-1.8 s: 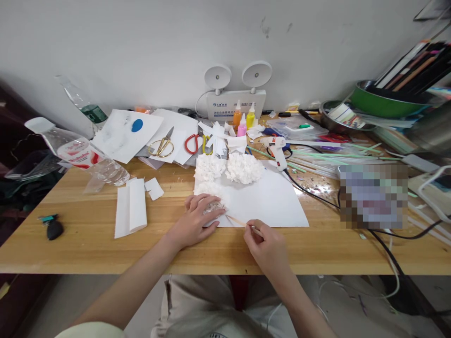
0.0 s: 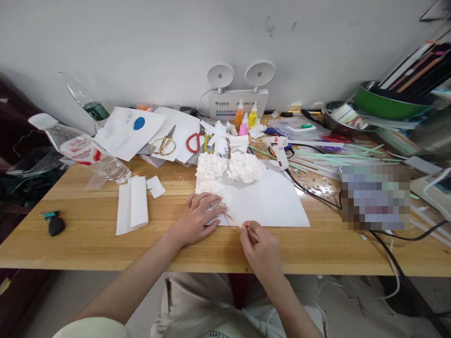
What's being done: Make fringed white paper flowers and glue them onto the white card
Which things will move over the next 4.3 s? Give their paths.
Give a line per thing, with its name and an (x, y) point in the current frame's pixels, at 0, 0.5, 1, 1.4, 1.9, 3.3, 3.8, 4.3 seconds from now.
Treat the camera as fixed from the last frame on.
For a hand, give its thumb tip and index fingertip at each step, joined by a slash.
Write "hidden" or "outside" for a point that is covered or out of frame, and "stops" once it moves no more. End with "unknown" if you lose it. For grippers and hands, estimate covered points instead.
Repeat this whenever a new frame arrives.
thin pointed wooden stick: (242, 226) (246, 215) (246, 210) (248, 213) (260, 215) (289, 248) (320, 232) (288, 229)
left hand: (217, 220)/(227, 210) (215, 217)/(225, 209) (215, 216)/(226, 208) (215, 217)/(225, 208) (215, 217)/(225, 209) (245, 243)/(247, 250) (190, 205)/(191, 217) (169, 184)/(168, 175)
right hand: (245, 227)/(241, 227) (249, 216)/(249, 213) (249, 208)/(247, 211) (252, 209)/(251, 214) (264, 213)/(263, 217) (294, 249)/(292, 256) (339, 233)/(335, 239) (297, 236)/(295, 230)

